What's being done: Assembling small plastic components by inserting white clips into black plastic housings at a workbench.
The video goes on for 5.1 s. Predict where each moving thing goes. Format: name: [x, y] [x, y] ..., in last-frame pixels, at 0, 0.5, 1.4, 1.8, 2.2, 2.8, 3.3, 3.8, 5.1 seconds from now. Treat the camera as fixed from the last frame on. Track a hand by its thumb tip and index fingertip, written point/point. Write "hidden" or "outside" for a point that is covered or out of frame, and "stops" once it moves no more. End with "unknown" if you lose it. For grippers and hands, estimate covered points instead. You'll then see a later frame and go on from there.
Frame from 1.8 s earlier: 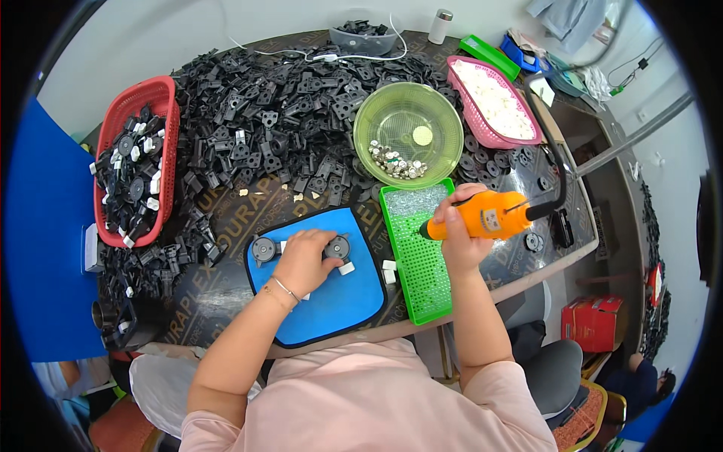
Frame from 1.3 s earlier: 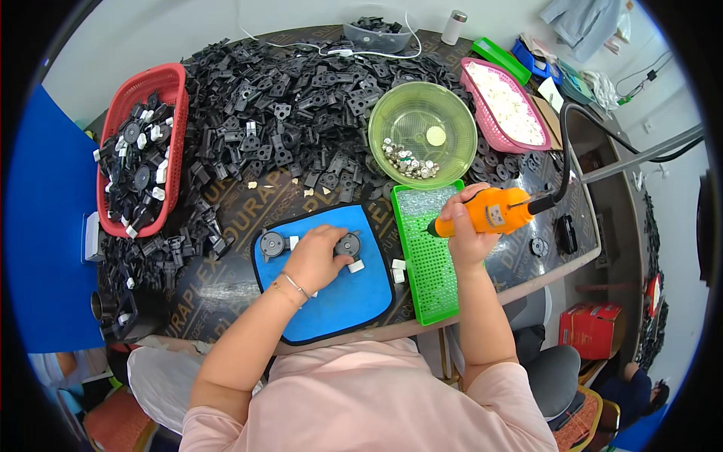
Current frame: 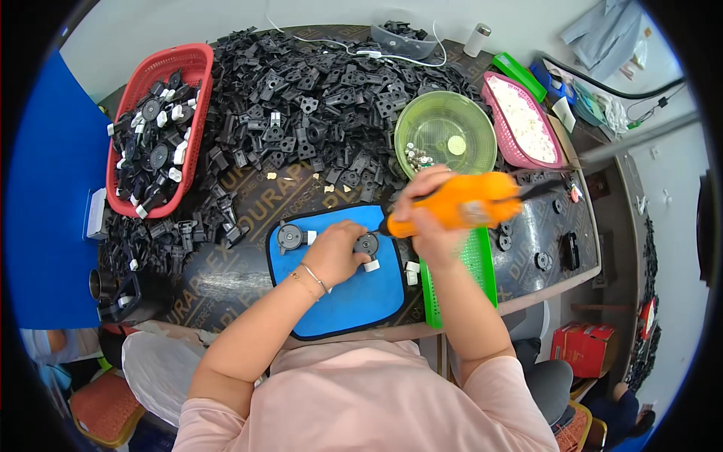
orange electric screwdriver: [455, 205] [498, 221] [498, 233] [433, 233] [455, 231] [473, 243] [477, 249] [480, 256] [513, 211]
left hand: [364, 261]/[363, 234] [362, 259]/[360, 232] [363, 259]/[363, 233] [364, 261]/[365, 233] [366, 260]/[366, 230] [362, 256]/[363, 249] [364, 259]/[361, 252] [368, 260]/[366, 248] [369, 266]/[374, 236]
right hand: [402, 211]/[418, 191] [463, 215]/[476, 204] [460, 224]/[470, 210] [381, 238]/[392, 223] [400, 233]/[414, 215] [425, 246]/[437, 224] [422, 250]/[441, 227] [427, 258]/[445, 232] [477, 209]/[489, 192]

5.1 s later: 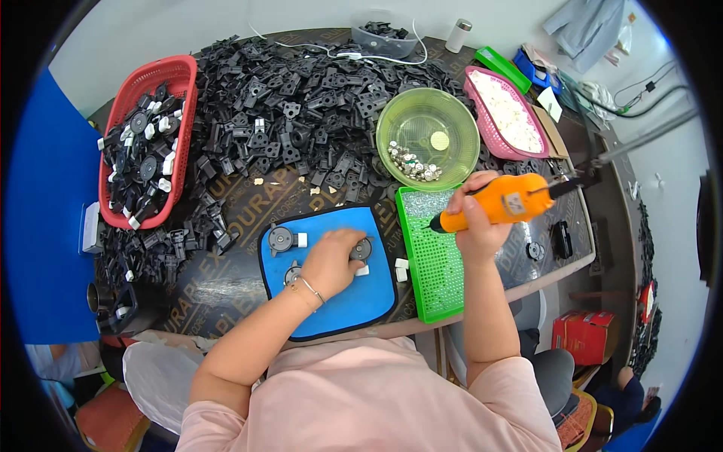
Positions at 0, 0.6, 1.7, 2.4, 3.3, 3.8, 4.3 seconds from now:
orange electric screwdriver: [497, 202] [481, 211] [425, 222] [457, 227] [458, 238] [431, 227] [444, 223]
round black housing with white clip: [359, 249] [370, 256] stops
left hand: [359, 265]/[362, 235] [370, 272]/[368, 242] [374, 272]/[371, 247] [365, 258]/[366, 249] [373, 264]/[368, 246] stops
right hand: [461, 202]/[472, 185] [450, 205]/[462, 194] [377, 231]/[388, 217] [408, 237]/[419, 213] [406, 241]/[420, 221] [383, 230]/[396, 217] [398, 232]/[412, 207]

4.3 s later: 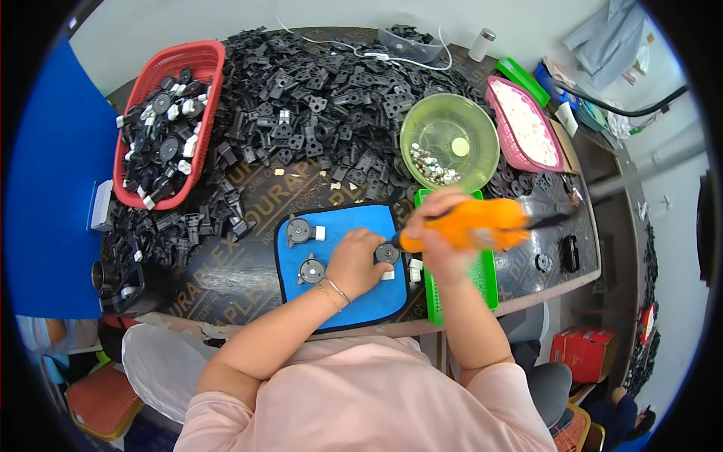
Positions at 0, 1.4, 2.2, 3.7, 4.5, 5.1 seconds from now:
orange electric screwdriver: [467, 226] [517, 235] [496, 259] [497, 230] [514, 259] [442, 256]
round black housing with white clip: [386, 254] [353, 210] stops
round black housing with white clip: [298, 231] [393, 275] [386, 270] [387, 270] [384, 270] [381, 272]
left hand: [387, 267]/[381, 242] [378, 294]/[408, 251] [385, 287]/[384, 258] [383, 286]/[383, 257] [383, 287]/[383, 258] [384, 285]/[383, 264]
right hand: [421, 231]/[436, 208] [491, 221]/[506, 215] [454, 256]/[467, 237] [463, 228]/[475, 214] [474, 256]/[482, 235] [389, 258]/[403, 244]

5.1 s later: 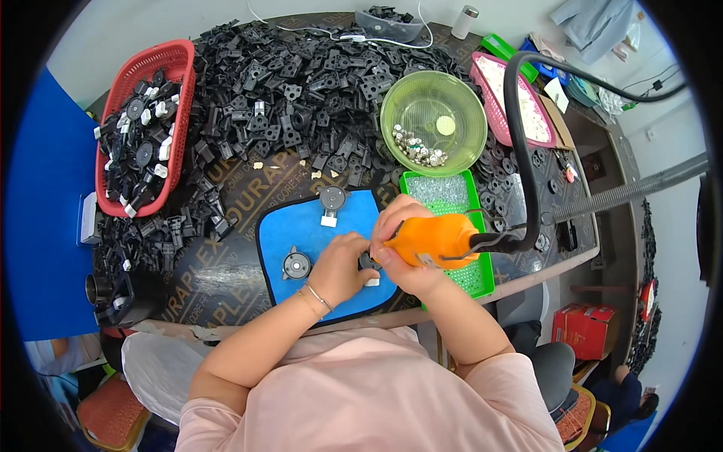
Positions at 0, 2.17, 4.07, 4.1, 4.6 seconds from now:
orange electric screwdriver: [429, 243] [452, 255] [504, 216] [505, 216] [514, 215]
round black housing with white clip: [368, 261] [372, 260] [353, 208] stops
round black housing with white clip: [296, 266] [296, 266] [369, 263] stops
left hand: [374, 274]/[371, 252] [374, 276]/[374, 245] [368, 288]/[382, 232] [369, 288]/[384, 232] [374, 285]/[368, 241]
right hand: [373, 248]/[385, 232] [393, 266]/[405, 243] unknown

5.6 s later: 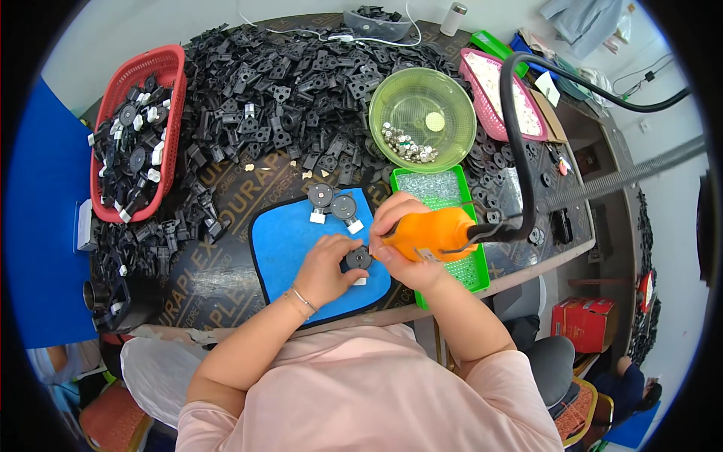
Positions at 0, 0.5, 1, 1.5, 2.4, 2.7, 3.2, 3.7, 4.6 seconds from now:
orange electric screwdriver: [427, 236] [487, 210] [478, 208] [466, 231] [458, 233] [497, 202] [481, 201] [505, 208] [424, 256]
right hand: [371, 247]/[383, 227] [447, 208]/[459, 193] [437, 206]/[450, 193] [416, 237]/[425, 214] [397, 245]/[407, 221] [458, 200]/[468, 183] [442, 200]/[452, 185] [463, 203]/[473, 188] [366, 268]/[375, 251]

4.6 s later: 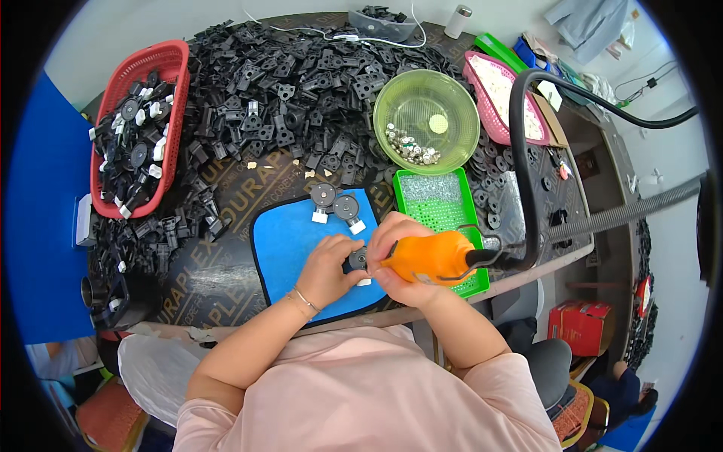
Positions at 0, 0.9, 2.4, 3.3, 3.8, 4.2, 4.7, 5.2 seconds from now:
orange electric screwdriver: [427, 258] [556, 229] [564, 194] [564, 194] hidden hidden hidden hidden
round black housing with white clip: [359, 260] [356, 232] hidden hidden hidden hidden hidden hidden
red plastic basket: [139, 130] [139, 130] [153, 124] [197, 214] [201, 327] [184, 367] [186, 387] [165, 382]
white woven sack: [155, 373] [155, 373] [155, 373] [155, 373] [176, 391] [208, 404] [203, 399] [211, 402]
left hand: [364, 277]/[361, 245] [353, 250]/[366, 211] [175, 179]/[176, 179] [158, 317]/[153, 302] [198, 420]/[176, 417] [244, 448]/[207, 437] [235, 442]/[197, 431] [231, 430]/[195, 419]
right hand: [370, 268]/[379, 252] [553, 213]/[557, 208] [469, 191]/[483, 175] [336, 142]/[290, 151] [258, 352]/[226, 305] [194, 398]/[156, 332] [213, 393]/[158, 387] [194, 413]/[126, 356]

